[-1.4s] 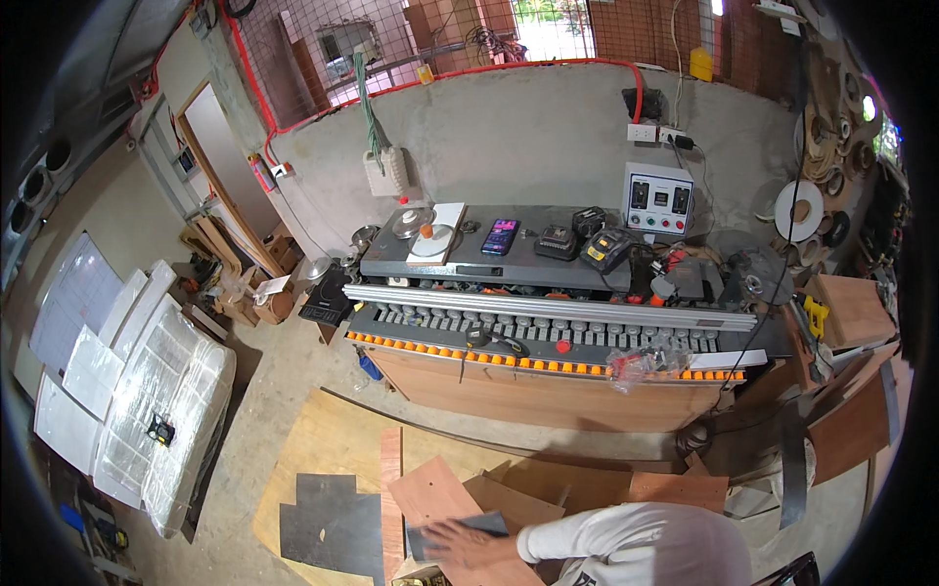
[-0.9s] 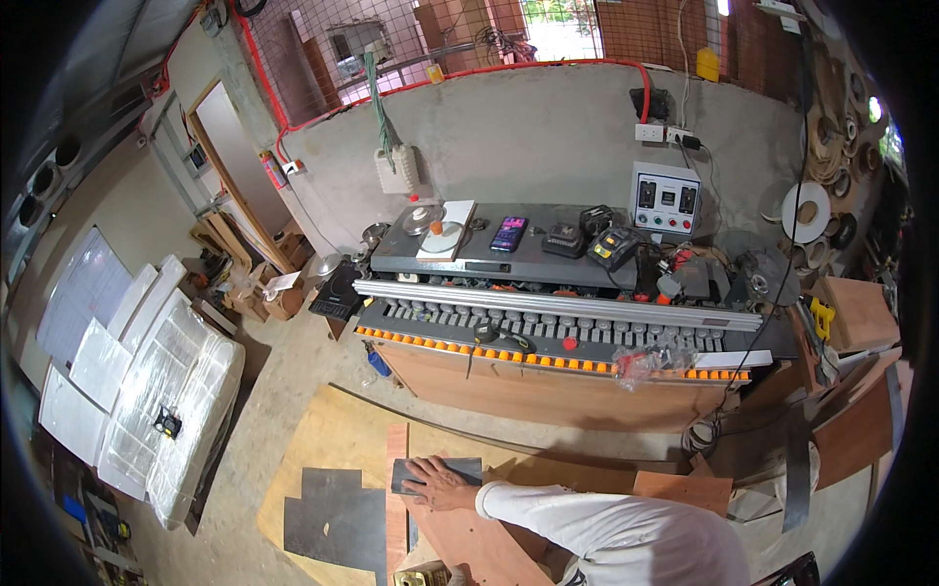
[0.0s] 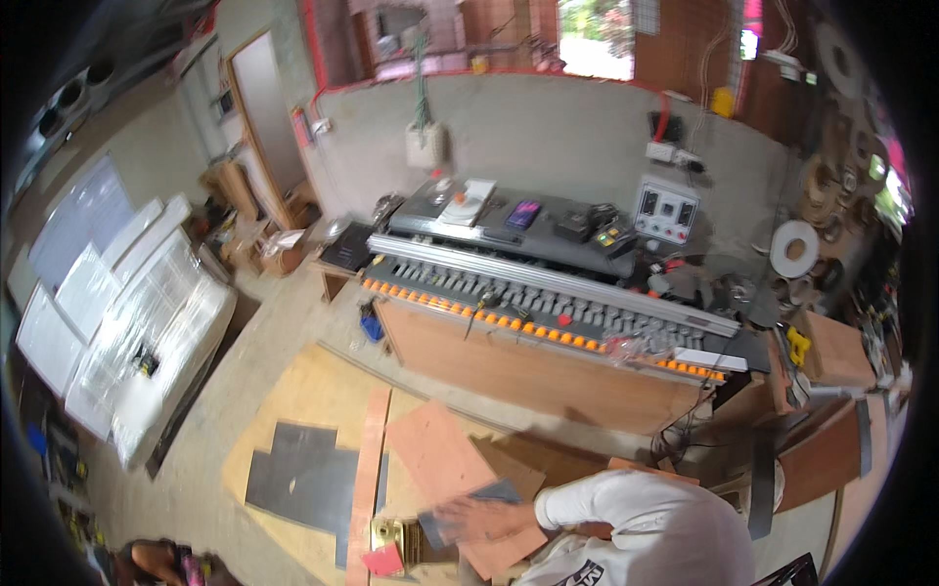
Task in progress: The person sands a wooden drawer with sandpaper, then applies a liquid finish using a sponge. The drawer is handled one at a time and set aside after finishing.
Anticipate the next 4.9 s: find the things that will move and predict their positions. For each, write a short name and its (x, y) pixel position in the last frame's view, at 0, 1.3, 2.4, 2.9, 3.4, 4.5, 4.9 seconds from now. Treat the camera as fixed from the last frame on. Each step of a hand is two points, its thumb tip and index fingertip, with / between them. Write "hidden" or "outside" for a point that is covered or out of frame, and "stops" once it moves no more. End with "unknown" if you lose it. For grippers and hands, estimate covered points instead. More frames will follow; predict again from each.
dark gray sanding block: (468, 514) (501, 577) (512, 353) (466, 398) (566, 475) outside outside
left hand: (462, 535)/(466, 528) (494, 568)/(495, 556) outside outside (475, 557)/(471, 554) outside outside
right hand: (465, 540)/(440, 530) outside/(483, 578) (514, 365)/(494, 360) (466, 392)/(452, 392) (567, 463)/(573, 467) outside outside

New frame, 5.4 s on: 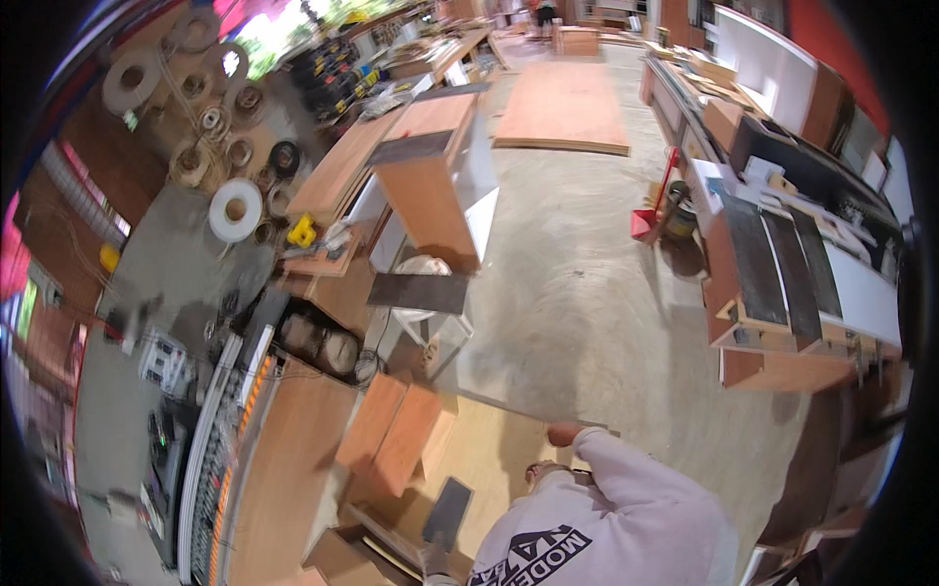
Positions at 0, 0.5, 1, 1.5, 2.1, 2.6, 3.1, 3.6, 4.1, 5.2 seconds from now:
dark gray sanding block: (448, 513) outside outside outside stops
red plastic spreader: outside outside outside outside outside outside outside outside (248, 573) (276, 479)
left hand: (441, 531)/(431, 531) outside outside outside (561, 576)/(563, 569) (473, 567)/(487, 562) outside outside outside outside
right hand: (547, 439)/(546, 439) (606, 414)/(608, 410) (472, 422)/(474, 420) outside outside outside outside outside (242, 573)/(244, 575) (270, 480)/(273, 483)

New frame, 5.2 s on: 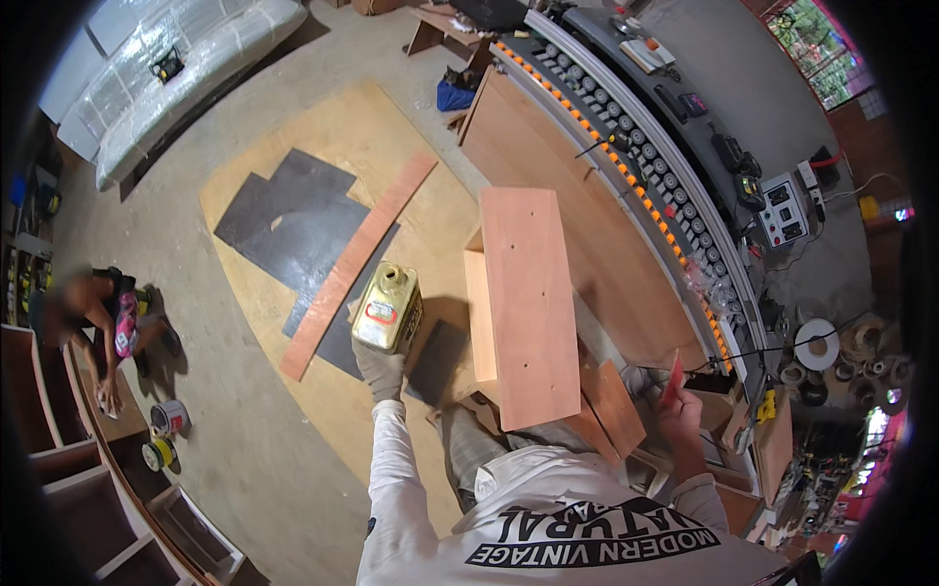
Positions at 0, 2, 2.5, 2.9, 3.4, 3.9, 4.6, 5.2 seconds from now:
red plastic spreader: (672, 381) (612, 429) (566, 473) stops
gold rectangular tin can: (387, 308) (522, 166) (528, 157) (527, 156) (524, 156) (529, 156) (516, 155) (509, 154)
left hand: (406, 341)/(361, 326) (487, 187)/(524, 124) (492, 181)/(532, 120) (494, 180)/(534, 120) (495, 183)/(533, 122) (499, 180)/(537, 117) (497, 181)/(529, 121) (485, 181)/(520, 121)
right hand: (680, 386)/(675, 385) (617, 435)/(616, 431) (573, 475)/(571, 471) (574, 470)/(571, 467) (567, 473)/(566, 470) stops

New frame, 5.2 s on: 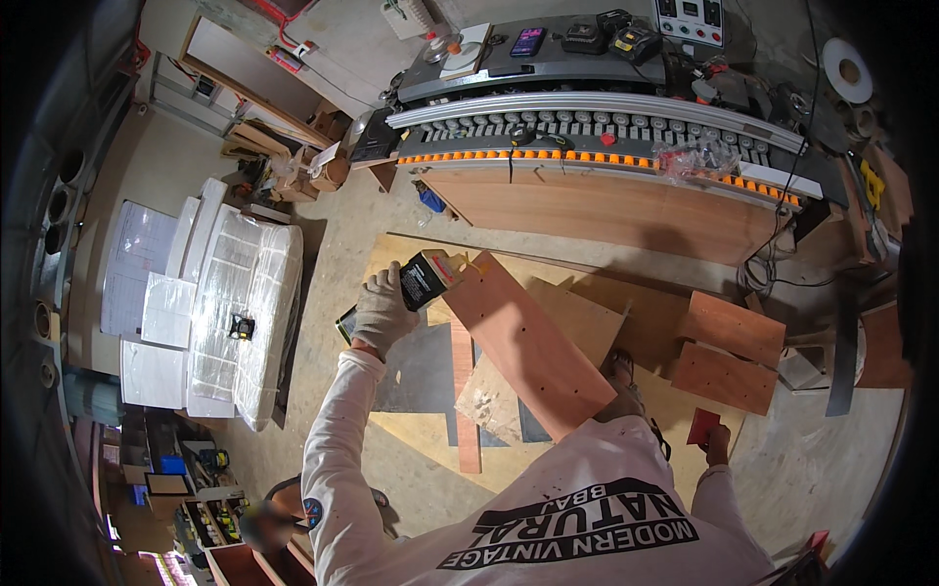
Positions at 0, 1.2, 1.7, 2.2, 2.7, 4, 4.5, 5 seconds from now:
red plastic spreader: (704, 428) (705, 411) (621, 259) (470, 236) (480, 271) (530, 305) (515, 338) (519, 299)
gold rectangular tin can: (401, 292) (385, 317) (402, 319) (409, 325) (402, 349) (474, 409) stops
left hand: (410, 311)/(394, 263) (391, 337)/(370, 293) (403, 358)/(364, 323) (418, 369)/(369, 338) (429, 376)/(383, 365) (554, 459)/(547, 459) (552, 478)/(542, 481) (552, 489)/(545, 491)
right hand: (708, 428)/(708, 424) (707, 409)/(707, 404) (629, 264)/(626, 247) (479, 237)/(480, 224) (486, 267)/(485, 254) (531, 300)/(529, 296) (528, 339)/(536, 348) (520, 297)/(517, 290)

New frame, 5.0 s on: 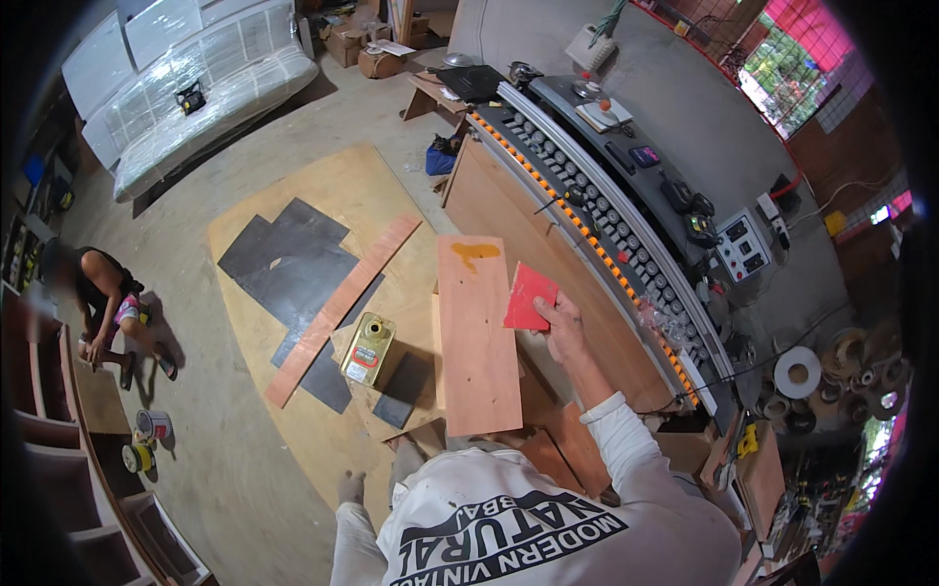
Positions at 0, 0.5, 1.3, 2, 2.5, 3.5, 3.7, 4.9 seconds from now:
red plastic spreader: (531, 299) (541, 277) (559, 272) (555, 289) (502, 253) (482, 264) (486, 283) (500, 404)
left hand: (364, 473)/(351, 471) (405, 522)/(394, 524) (406, 507)/(396, 509) (420, 515)/(407, 515) (414, 513)/(402, 515) (452, 439)/(438, 433) (453, 437)/(442, 429) (417, 527)/(409, 517)
right hand: (537, 299)/(532, 291) (554, 276)/(537, 266) (571, 280)/(572, 302) (561, 298)/(560, 285) (521, 256)/(515, 248) (492, 258)/(487, 255) (495, 274)/(493, 272) (520, 402)/(512, 401)

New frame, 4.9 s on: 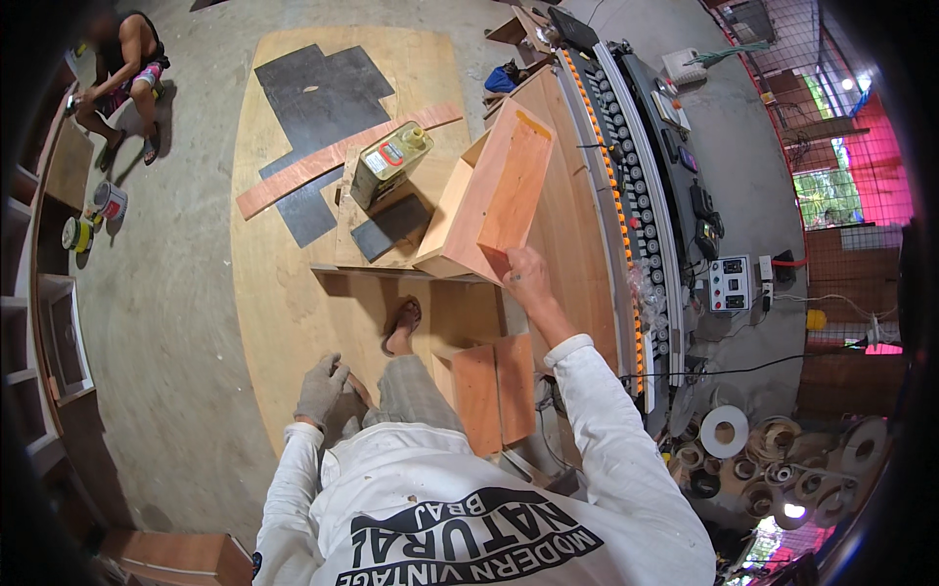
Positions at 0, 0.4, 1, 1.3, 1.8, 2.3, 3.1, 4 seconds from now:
red plastic spreader: (496, 261) (524, 235) (514, 260) (531, 259) (537, 246) (548, 228) (505, 235) (587, 147)
left hand: (344, 368)/(337, 356) (331, 368)/(323, 356) (352, 379)/(340, 372) (372, 375)/(360, 368) (439, 238)/(427, 234) (438, 233)/(433, 255) (439, 235)/(438, 250) (267, 414)/(270, 424)
right hand: (516, 267)/(509, 262) (534, 242)/(529, 230) (533, 272)/(525, 264) (547, 269)/(538, 260) (548, 256)/(539, 249) (564, 230)/(557, 226) (518, 248)/(512, 243) (598, 157)/(596, 149)

